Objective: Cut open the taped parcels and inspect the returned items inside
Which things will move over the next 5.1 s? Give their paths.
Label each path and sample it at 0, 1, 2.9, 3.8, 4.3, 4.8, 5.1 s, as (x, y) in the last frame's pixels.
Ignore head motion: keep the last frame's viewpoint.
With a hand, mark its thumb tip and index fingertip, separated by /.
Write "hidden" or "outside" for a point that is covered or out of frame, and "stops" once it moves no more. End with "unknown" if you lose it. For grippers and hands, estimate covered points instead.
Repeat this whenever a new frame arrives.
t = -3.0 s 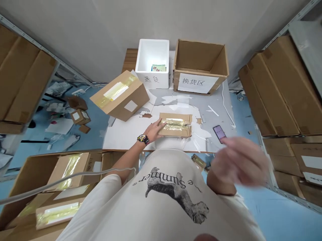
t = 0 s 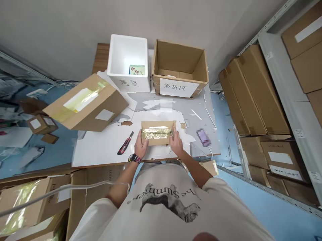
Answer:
small taped cardboard parcel: (158, 133) (158, 134) (153, 129) (154, 128) stops
red and black utility knife: (125, 144) (127, 139) (118, 137) (165, 118) (148, 126) (150, 128) (164, 126)
left hand: (148, 139)/(141, 130) (133, 133)/(135, 136) (127, 130)/(128, 130) (146, 133)/(144, 119) (143, 135)/(143, 118) unknown
right hand: (171, 136)/(173, 127) (171, 135)/(177, 128) (171, 134)/(169, 131) (168, 123)/(168, 117) (152, 127)/(148, 125) (156, 130)/(152, 128) (168, 129)/(165, 127)

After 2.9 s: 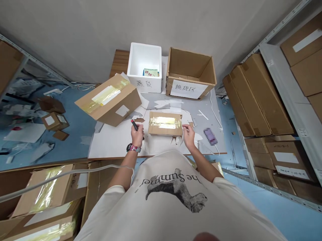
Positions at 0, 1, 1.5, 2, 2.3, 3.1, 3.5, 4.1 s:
red and black utility knife: (136, 129) (178, 114) (163, 120) (164, 122) (176, 121) (192, 127) (194, 131) (193, 128)
left hand: (143, 123)/(143, 124) (158, 128)/(157, 115) (156, 129)/(156, 115) unknown
right hand: (182, 128)/(180, 126) (180, 119)/(179, 114) (166, 122)/(161, 120) (168, 125)/(164, 123) (179, 124)/(176, 123) (193, 131)/(193, 126) (196, 133)/(195, 129) (194, 132)/(192, 126)

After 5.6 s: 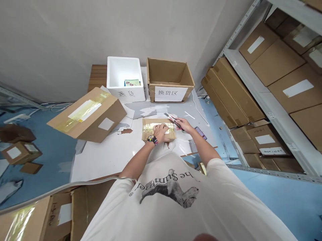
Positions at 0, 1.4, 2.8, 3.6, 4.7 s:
red and black utility knife: (176, 123) (179, 121) (130, 146) (137, 138) (135, 135)
left hand: (169, 140)/(170, 130) (170, 130)/(167, 123) (132, 144)/(134, 143) (137, 141)/(140, 135) (136, 136)/(138, 130)
right hand: (176, 121)/(174, 119) (179, 126)/(176, 121) (152, 134)/(151, 132) (154, 130)/(151, 124) (154, 126)/(151, 123)

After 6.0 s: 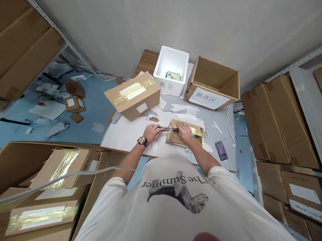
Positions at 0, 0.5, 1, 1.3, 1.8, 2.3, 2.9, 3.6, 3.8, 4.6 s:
red and black utility knife: (162, 130) (158, 128) (158, 129) (158, 127) (160, 125) (160, 125) (154, 131) (148, 133) stops
left hand: (161, 132)/(165, 128) (154, 131)/(159, 127) (155, 131)/(160, 128) (156, 128)/(161, 126) (157, 125)/(163, 124) (157, 124)/(162, 124) (152, 134)/(153, 130) (176, 138)/(170, 122) (176, 133)/(174, 123) (177, 128)/(181, 124)
right hand: (180, 128)/(175, 124) (182, 129)/(176, 125) (181, 129)/(176, 126) (181, 130)/(176, 127) (181, 131)/(175, 128) (180, 130)/(175, 128) (185, 136)/(184, 132) (194, 140)/(199, 134) (193, 142)/(200, 134) (185, 141)/(187, 135)

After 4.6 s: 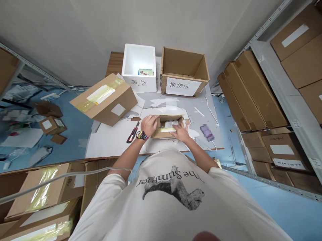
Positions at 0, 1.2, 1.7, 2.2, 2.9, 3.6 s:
right hand: (169, 132)/(171, 126) (178, 126)/(181, 121) (179, 126)/(181, 122) unknown

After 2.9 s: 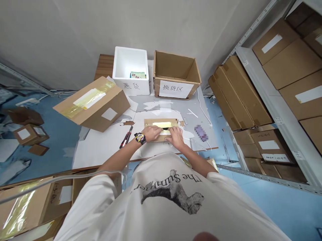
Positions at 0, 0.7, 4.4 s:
small taped cardboard parcel: (162, 130) (161, 134) (160, 114)
left hand: (159, 131)/(162, 131) (155, 133)/(153, 133) (148, 129)/(148, 120)
right hand: (166, 136)/(167, 131) (164, 138)/(165, 136) (161, 140)/(165, 126)

